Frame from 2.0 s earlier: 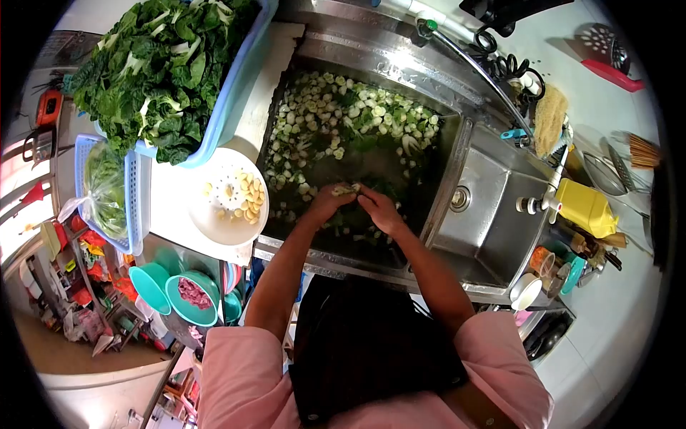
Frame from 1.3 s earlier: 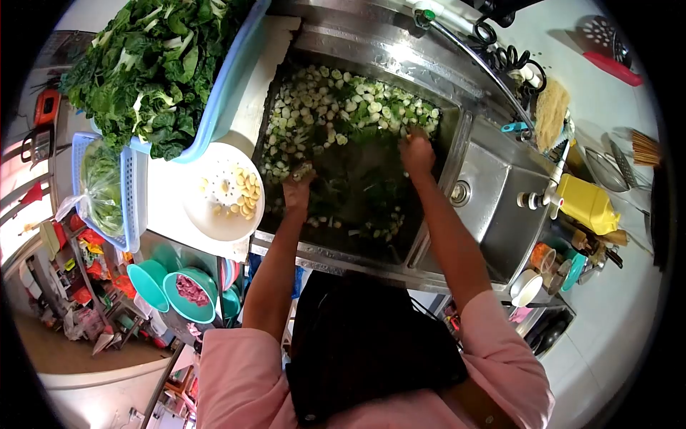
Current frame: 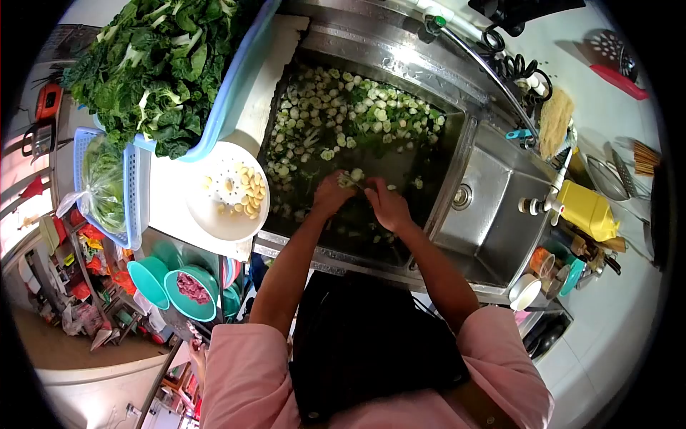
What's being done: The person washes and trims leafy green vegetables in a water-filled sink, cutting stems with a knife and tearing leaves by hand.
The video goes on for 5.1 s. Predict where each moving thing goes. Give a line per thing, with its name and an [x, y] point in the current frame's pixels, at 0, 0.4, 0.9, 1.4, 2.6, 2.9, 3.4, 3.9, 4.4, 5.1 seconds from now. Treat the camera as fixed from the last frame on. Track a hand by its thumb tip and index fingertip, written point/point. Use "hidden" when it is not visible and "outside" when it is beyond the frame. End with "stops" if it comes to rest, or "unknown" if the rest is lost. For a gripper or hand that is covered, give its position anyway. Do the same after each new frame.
small knife with orange handle: [361, 186] [360, 184] [413, 148] [437, 75] [446, 81] stops
small bunch of leafy green stalks: [347, 179] [349, 182] [371, 191] [332, 176] [340, 178] [341, 175] [345, 187] [346, 182] [351, 177] [349, 176]
left hand: [354, 192]/[341, 173] [360, 195]/[352, 177] [381, 197]/[371, 185] [343, 179]/[330, 169] [350, 182]/[332, 171] [356, 178]/[336, 169] [352, 185]/[350, 181] [354, 185]/[346, 180] [361, 181]/[351, 172] [362, 180]/[351, 170]
right hand: [367, 190]/[372, 182] [366, 190]/[369, 178] [409, 146]/[415, 136] [444, 86]/[442, 68] [359, 174]/[361, 169] [352, 173]/[359, 166] [358, 165]/[364, 159] [356, 174]/[360, 174] stops

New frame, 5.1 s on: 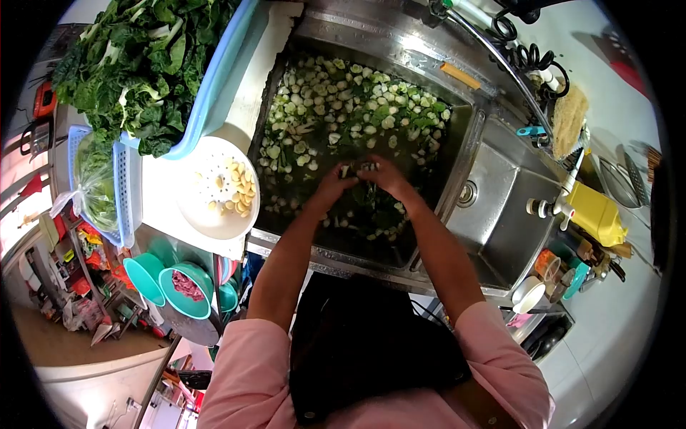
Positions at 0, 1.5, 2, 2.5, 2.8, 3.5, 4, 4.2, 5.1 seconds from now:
small bunch of leafy green stalks: [347, 172] [311, 199] [347, 219] [329, 237] [297, 244] [152, 281] [76, 229] [52, 198] hidden
handful of loose green leaves: [369, 172] [463, 200] [430, 183] [398, 214] [390, 188] hidden hidden hidden hidden
left hand: [360, 176]/[349, 165] [325, 208]/[316, 186] [336, 227]/[351, 212] [323, 250]/[330, 231] [296, 250]/[303, 240] [154, 281]/[142, 275] [78, 232]/[68, 221] [52, 199]/[45, 189] [56, 85]/[77, 68]
right hand: [358, 170]/[361, 164] [479, 191]/[482, 163] [411, 203]/[424, 179] [393, 217]/[395, 198] [380, 183]/[392, 168] unknown

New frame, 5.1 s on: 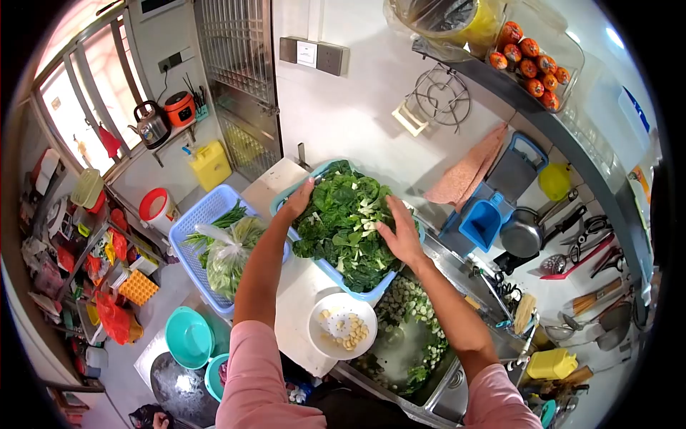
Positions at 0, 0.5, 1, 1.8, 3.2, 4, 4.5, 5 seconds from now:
small knife with orange handle: [472, 297] [472, 297] [472, 297] [472, 297] [419, 359] [421, 354] [410, 362] [405, 364]
small bunch of pale vegetable stems: hidden hidden hidden hidden [395, 348] [411, 352] [408, 355] [404, 362]
left hand: [310, 179]/[309, 179] [303, 187]/[305, 182] [312, 188]/[312, 174] [393, 218]/[389, 199] [395, 351]/[389, 346] [413, 354]/[411, 358] [409, 356]/[406, 361] [408, 363]/[403, 366]
right hand: [380, 224]/[391, 197] [400, 219]/[405, 200] [443, 310]/[443, 300] [462, 335]/[461, 336] [419, 360]/[420, 360] [424, 359]/[425, 358] [413, 366]/[413, 367] [409, 369]/[411, 364]

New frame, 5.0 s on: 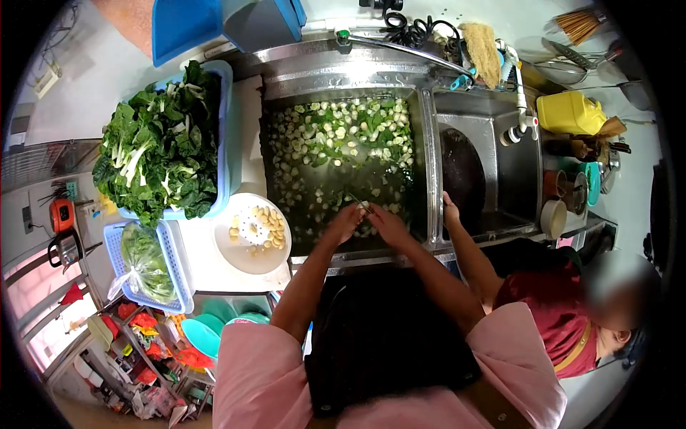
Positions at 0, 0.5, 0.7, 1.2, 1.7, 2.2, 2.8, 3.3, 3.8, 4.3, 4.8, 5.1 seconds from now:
small knife with orange handle: [364, 207] [361, 204] [359, 210] [376, 192] [381, 186] [368, 166] [360, 192] [362, 195] [378, 196] [370, 146] [396, 164] [387, 163]
small bunch of pale vegetable stems: [361, 207] [359, 203] [356, 206] [355, 199] [336, 204] [358, 188] [355, 192] [360, 197] [349, 200] [337, 204] [352, 194] [369, 188]
left hand: [364, 207]/[366, 209] [361, 203]/[362, 212] [357, 206]/[357, 212] [360, 194]/[360, 203] [348, 203]/[340, 202] [369, 192]/[362, 176] [361, 197]/[360, 195] [367, 201]/[367, 198] [358, 201]/[350, 197] [348, 208]/[334, 204] [359, 195]/[357, 174] [378, 194]/[374, 176]
right hand: [369, 216]/[371, 203] [365, 211]/[364, 202] [358, 212]/[358, 204] [373, 196]/[376, 185] [380, 192]/[387, 184] [363, 181]/[365, 180] [371, 199]/[372, 191] [369, 199]/[367, 194] [382, 193]/[386, 196] [365, 151]/[373, 138] [382, 173]/[390, 177] [373, 177]/[381, 185]

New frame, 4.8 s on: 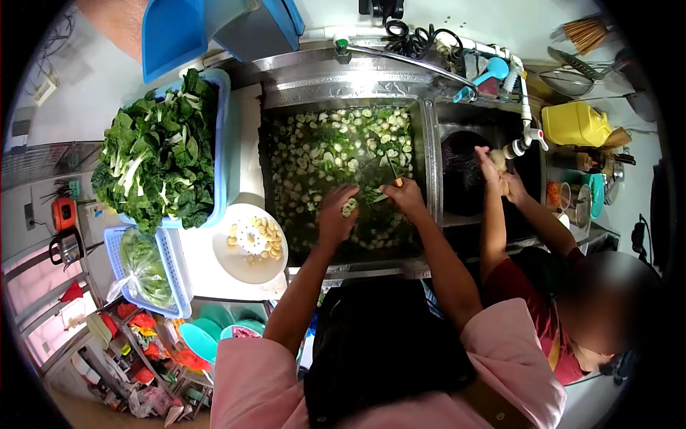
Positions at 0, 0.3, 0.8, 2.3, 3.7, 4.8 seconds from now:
small knife with orange handle: [396, 176] [387, 176] [367, 203] [346, 128] [370, 206] [360, 175]
small bunch of pale vegetable stems: [349, 207] [367, 201] [361, 200] [337, 219] [358, 203] [344, 224]
left hand: [357, 209]/[355, 188] [376, 208]/[372, 189] [367, 207]/[360, 198] [342, 225]/[331, 213] [371, 211]/[364, 202] [352, 229]/[343, 221]
right hand: [381, 186]/[389, 190] [372, 191]/[380, 199] [374, 208]/[378, 199] [337, 141]/[344, 137] [380, 211]/[384, 199] [353, 182]/[361, 185]

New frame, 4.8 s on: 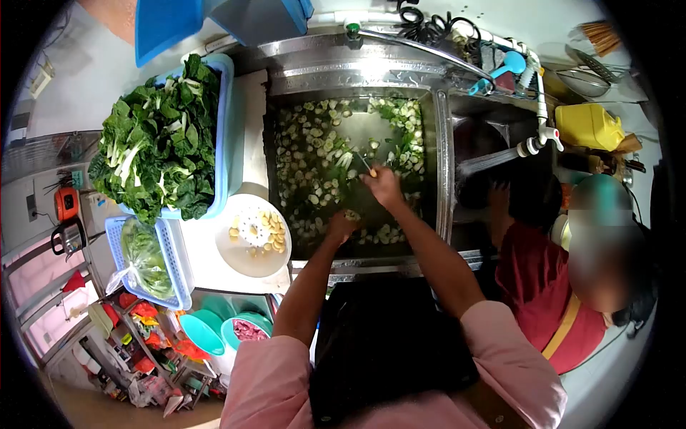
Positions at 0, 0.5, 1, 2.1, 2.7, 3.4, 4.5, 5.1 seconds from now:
small knife with orange handle: [369, 167] [386, 178] [384, 172] [371, 194] [376, 195] [378, 199] [390, 100] [400, 72]
small bunch of pale vegetable stems: [350, 217] [347, 221] [372, 208] [371, 216] [371, 216] [374, 218] [338, 217] [328, 213]
left hand: [358, 222]/[350, 214] [346, 230]/[343, 224] [374, 217]/[375, 196] [365, 222]/[371, 205] [366, 224]/[372, 207] [380, 230]/[376, 207] [351, 224]/[335, 208] [342, 216]/[334, 207]
right hand: [361, 174]/[370, 177] [380, 178]/[390, 179] [373, 186]/[378, 186] [376, 205]/[377, 197] [383, 207]/[379, 200] [383, 207]/[380, 202] [396, 108]/[401, 98] [354, 182]/[362, 161]

